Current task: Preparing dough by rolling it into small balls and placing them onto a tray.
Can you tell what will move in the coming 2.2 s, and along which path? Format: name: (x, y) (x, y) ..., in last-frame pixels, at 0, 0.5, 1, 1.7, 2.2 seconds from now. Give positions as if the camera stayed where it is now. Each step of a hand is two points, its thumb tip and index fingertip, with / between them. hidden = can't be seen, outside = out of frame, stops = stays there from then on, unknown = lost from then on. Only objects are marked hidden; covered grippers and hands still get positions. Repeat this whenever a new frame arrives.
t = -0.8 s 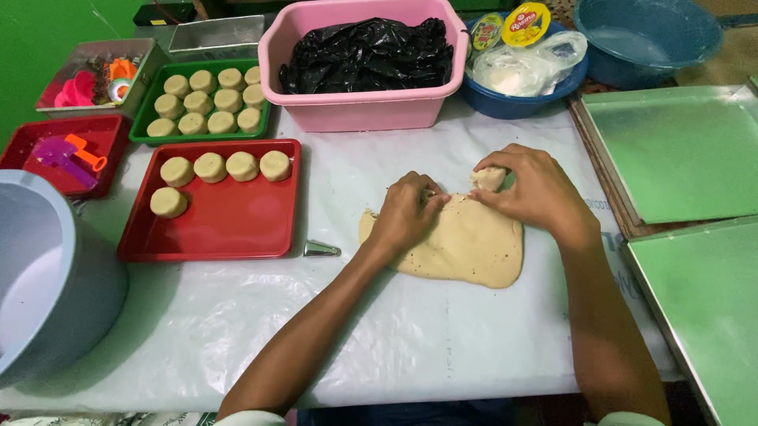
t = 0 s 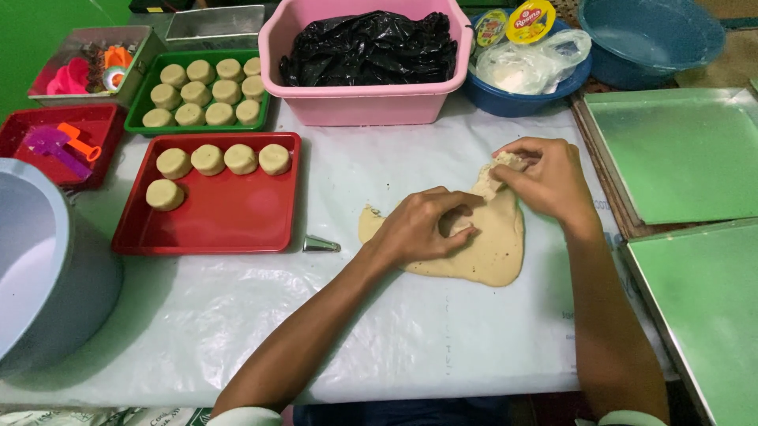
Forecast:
lump of pale dough: (502, 169) (504, 164) (513, 158) (505, 174) (515, 163)
left hand: (468, 233)/(474, 206) (458, 206)/(462, 193) stops
right hand: (492, 174)/(499, 158) (504, 164)/(509, 148) (513, 159)/(512, 144) (493, 189)/(500, 168) (510, 170)/(505, 152)

